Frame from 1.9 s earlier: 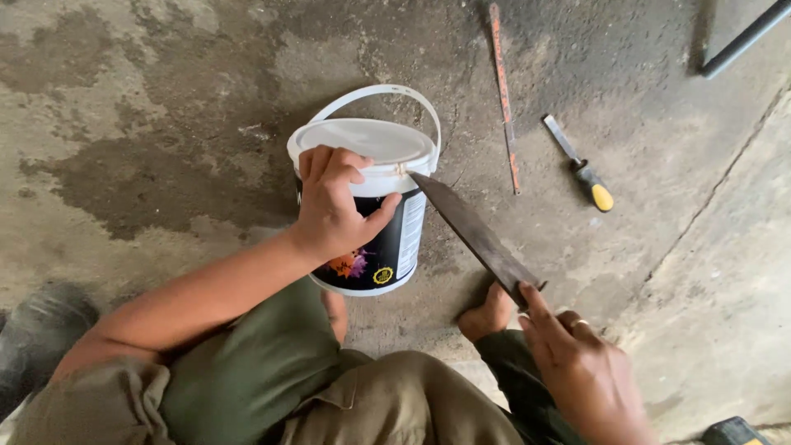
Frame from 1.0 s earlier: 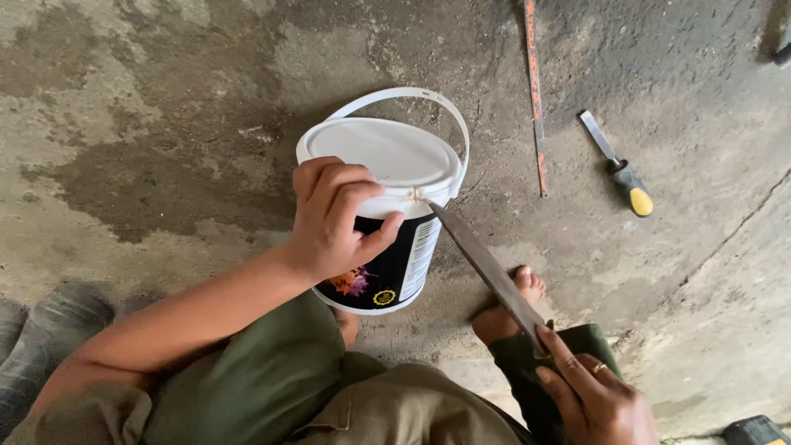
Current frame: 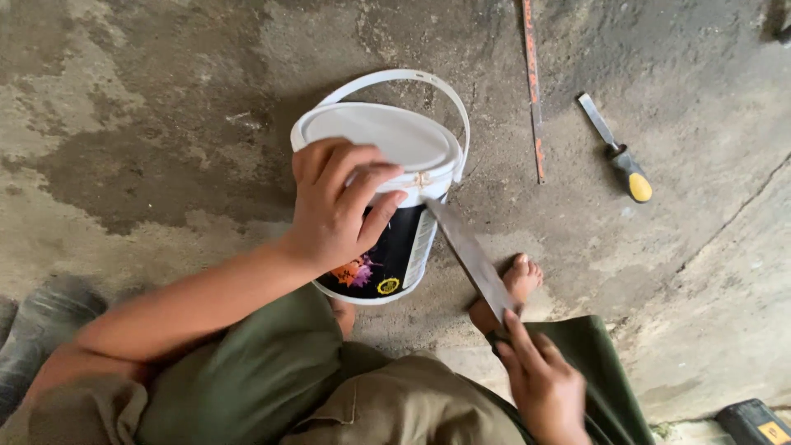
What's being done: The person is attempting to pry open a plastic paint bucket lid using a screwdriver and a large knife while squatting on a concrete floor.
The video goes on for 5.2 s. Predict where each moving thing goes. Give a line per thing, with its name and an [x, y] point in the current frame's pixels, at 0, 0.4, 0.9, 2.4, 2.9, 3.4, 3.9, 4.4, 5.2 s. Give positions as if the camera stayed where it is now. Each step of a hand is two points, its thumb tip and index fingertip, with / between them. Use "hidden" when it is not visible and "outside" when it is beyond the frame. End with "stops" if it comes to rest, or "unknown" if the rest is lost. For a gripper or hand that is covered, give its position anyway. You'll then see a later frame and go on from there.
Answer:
white plastic paint bucket with black label: [374, 206] [381, 220] [381, 224] [375, 197] [366, 170] [350, 170] [341, 185] [347, 195] [370, 205]
large knife with dark handle: [483, 277] [461, 262] [434, 249] [516, 284] [542, 289] [570, 271] [606, 249] [510, 258] [540, 234]
left hand: [403, 195]/[394, 170] [416, 189]/[407, 172] [410, 189]/[397, 168] [376, 194]/[361, 175] [382, 184]/[368, 161] [383, 178]/[371, 156] [390, 183]/[377, 167] [395, 176]/[386, 158] [406, 168]/[394, 150]
right hand: [501, 346]/[509, 315] [456, 322]/[465, 293] [423, 314]/[436, 288] [559, 366]/[556, 317] [703, 324]/[692, 269] unknown

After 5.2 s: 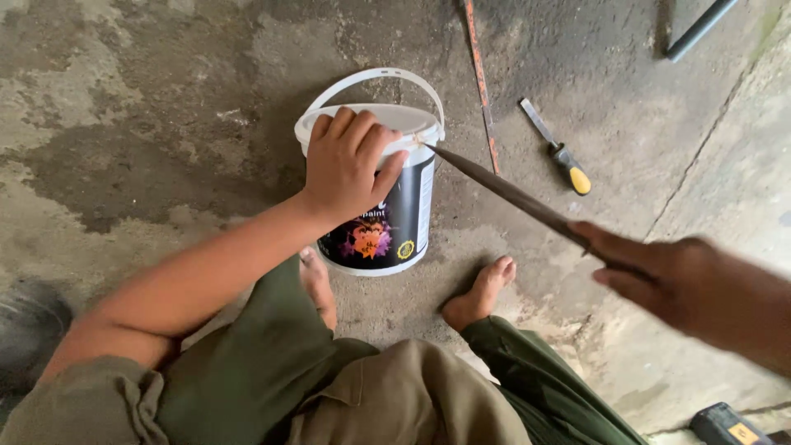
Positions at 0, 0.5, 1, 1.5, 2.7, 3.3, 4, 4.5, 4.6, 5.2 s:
white plastic paint bucket with black label: [372, 192] [348, 170] [345, 167] [354, 166] [342, 156] [355, 173] [342, 147] [336, 145] stops
large knife with dark handle: [525, 205] [524, 181] [467, 220] [513, 186] [462, 212] [509, 195] [526, 199] [468, 218] [460, 218] [406, 158]
left hand: [404, 155]/[393, 139] [393, 150]/[383, 138] [391, 144]/[387, 130] [388, 145]/[378, 128] [389, 138]/[381, 125] [377, 148]/[366, 130] [371, 151]/[356, 140] [372, 145]/[362, 130] [374, 141]/[364, 130] [373, 132]/[369, 118]
right hand: [586, 280]/[567, 220] [607, 248]/[585, 210] [486, 302]/[491, 259] [586, 253]/[571, 208] [484, 294]/[488, 256] [582, 269]/[555, 209] [607, 268]/[576, 226] [509, 309]/[502, 260] [492, 308]/[493, 260] [419, 242]/[432, 199]

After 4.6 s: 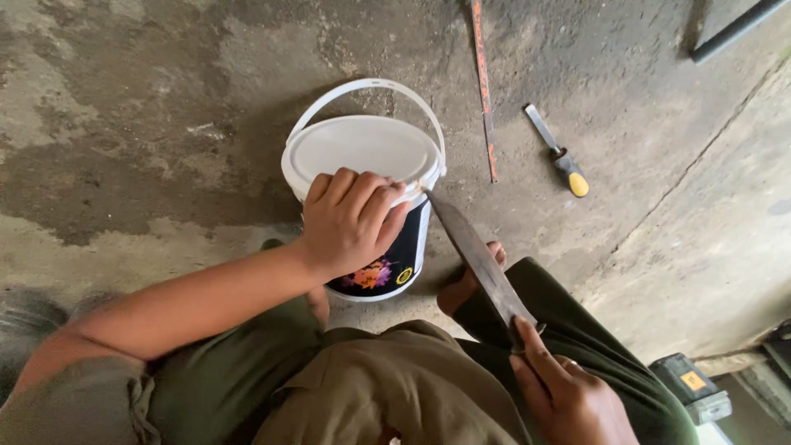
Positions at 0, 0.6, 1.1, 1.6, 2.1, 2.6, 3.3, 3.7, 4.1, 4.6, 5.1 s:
white plastic paint bucket with black label: [363, 210] [363, 210] [360, 212] [372, 208] [380, 209] [379, 217] [330, 240] stops
large knife with dark handle: [489, 276] [443, 237] [480, 134] [502, 82] [502, 82] [483, 81] [405, 171] [468, 161] [463, 150] [421, 153] [402, 173]
left hand: [405, 202]/[395, 191] [404, 192]/[401, 180] [376, 217]/[363, 202] [384, 214]/[372, 198] [389, 214]/[376, 199] [390, 202]/[378, 187] [361, 191]/[346, 188] [338, 188]/[332, 179] [334, 176]/[329, 174] [337, 171]/[322, 172] [338, 173]/[339, 169]
right hand: [515, 362]/[518, 316] [449, 307]/[465, 271] [466, 204]/[481, 170] [441, 157]/[446, 127] [420, 198]/[411, 189] [450, 185]/[493, 151] [403, 276]/[431, 231] [418, 286]/[458, 247] [428, 276]/[468, 237] [414, 269]/[443, 229] [406, 279]/[429, 232]

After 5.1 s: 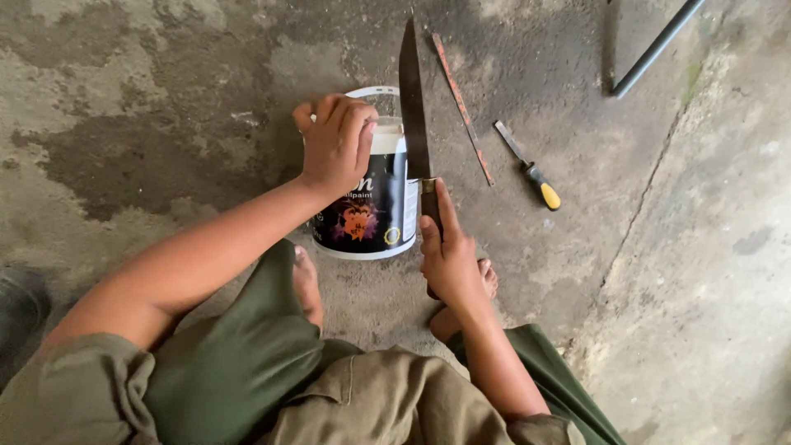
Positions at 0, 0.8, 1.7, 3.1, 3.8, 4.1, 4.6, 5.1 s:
white plastic paint bucket with black label: [362, 188] [365, 186] [365, 182] [417, 172] [421, 164] [418, 167] [446, 151] [444, 152]
large knife with dark handle: [417, 136] [416, 136] [420, 148] [493, 166] [494, 183] [494, 189] [473, 193] [468, 189]
left hand: [371, 122]/[372, 117] [378, 127]/[372, 129] [389, 123]/[373, 121] [422, 137]/[405, 117] [443, 134]/[416, 123] [428, 132]/[415, 129] [455, 96]/[440, 110] [428, 110]/[407, 91]
right hand: [424, 220]/[441, 182] [422, 219]/[440, 183] [431, 230]/[450, 204] [532, 214]/[534, 184] [536, 221]/[537, 195] [537, 226]/[536, 198] [502, 231]/[505, 205] [499, 231]/[501, 205]

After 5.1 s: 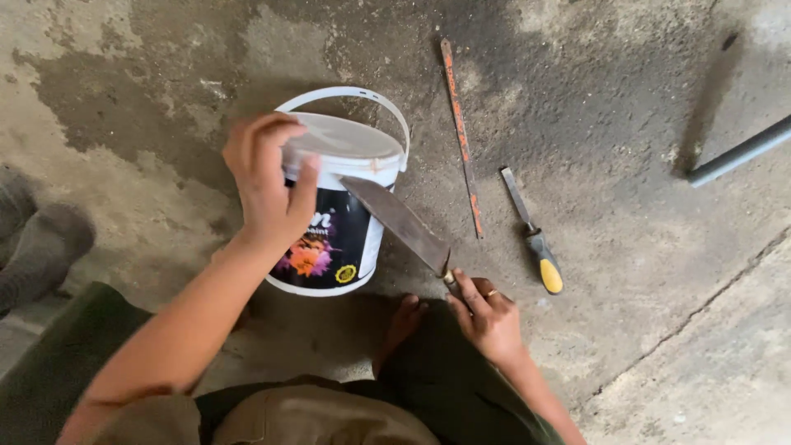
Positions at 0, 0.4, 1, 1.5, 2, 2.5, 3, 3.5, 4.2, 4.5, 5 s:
white plastic paint bucket with black label: [331, 206] [322, 204] [344, 211] [347, 210] [342, 208] [352, 207] [337, 202] [318, 193] [330, 200] [336, 200] [335, 192]
large knife with dark handle: [420, 240] [450, 243] [449, 242] [448, 242] [461, 242] [457, 229] [467, 236] [536, 235] [517, 238] [513, 236] [474, 267]
left hand: [317, 154]/[300, 126] [332, 207]/[284, 123] [377, 200]/[329, 137] [375, 203]/[321, 136] [372, 195]/[314, 134] [379, 205]/[319, 142] [351, 154]/[312, 137] [309, 125]/[303, 102] [338, 123]/[329, 109] [325, 175]/[321, 153] [337, 157]/[325, 151]
right hand: [451, 298]/[458, 270] [468, 304]/[478, 277] [461, 301]/[473, 278] [467, 306]/[464, 280] [470, 307]/[483, 280] [464, 287]/[479, 262] [472, 297]/[481, 272] [522, 300]/[537, 274] [513, 298]/[526, 273] [506, 298]/[524, 270] [514, 322]/[515, 281]

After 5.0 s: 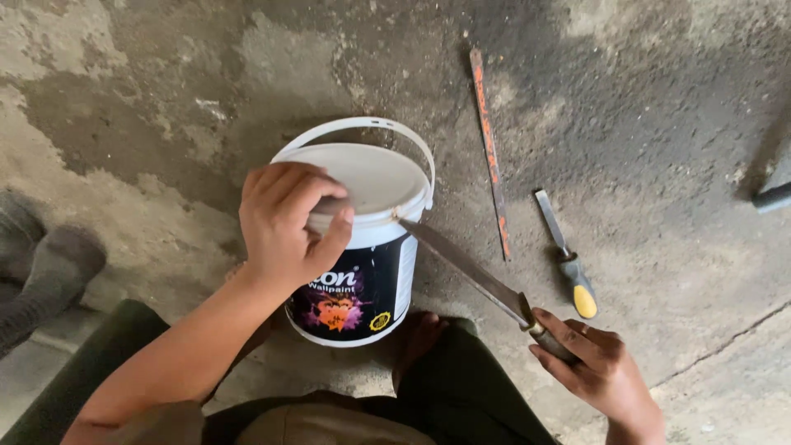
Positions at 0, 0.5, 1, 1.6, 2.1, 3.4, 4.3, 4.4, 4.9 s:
white plastic paint bucket with black label: [349, 246] [350, 233] [352, 231] [353, 232] [354, 229] [326, 262] [333, 208] [329, 207] [332, 198]
large knife with dark handle: [494, 290] [544, 303] [553, 298] [561, 298] [556, 299] [525, 221] [484, 225] [515, 211] [449, 268]
left hand: [348, 206]/[334, 196] [351, 199]/[340, 190] [352, 200]/[344, 192] [356, 202]/[346, 192] [341, 194]/[348, 190] [279, 192]/[267, 115] [366, 211]/[265, 143] [373, 211]/[260, 144] [379, 209]/[268, 141]
right hand: [536, 351]/[540, 311] [615, 378]/[601, 322] [627, 373]/[615, 313] [641, 378]/[623, 309] [647, 378]/[628, 313] [618, 298]/[597, 231] [568, 340]/[579, 267] [610, 333]/[628, 256] [487, 381]/[522, 329]

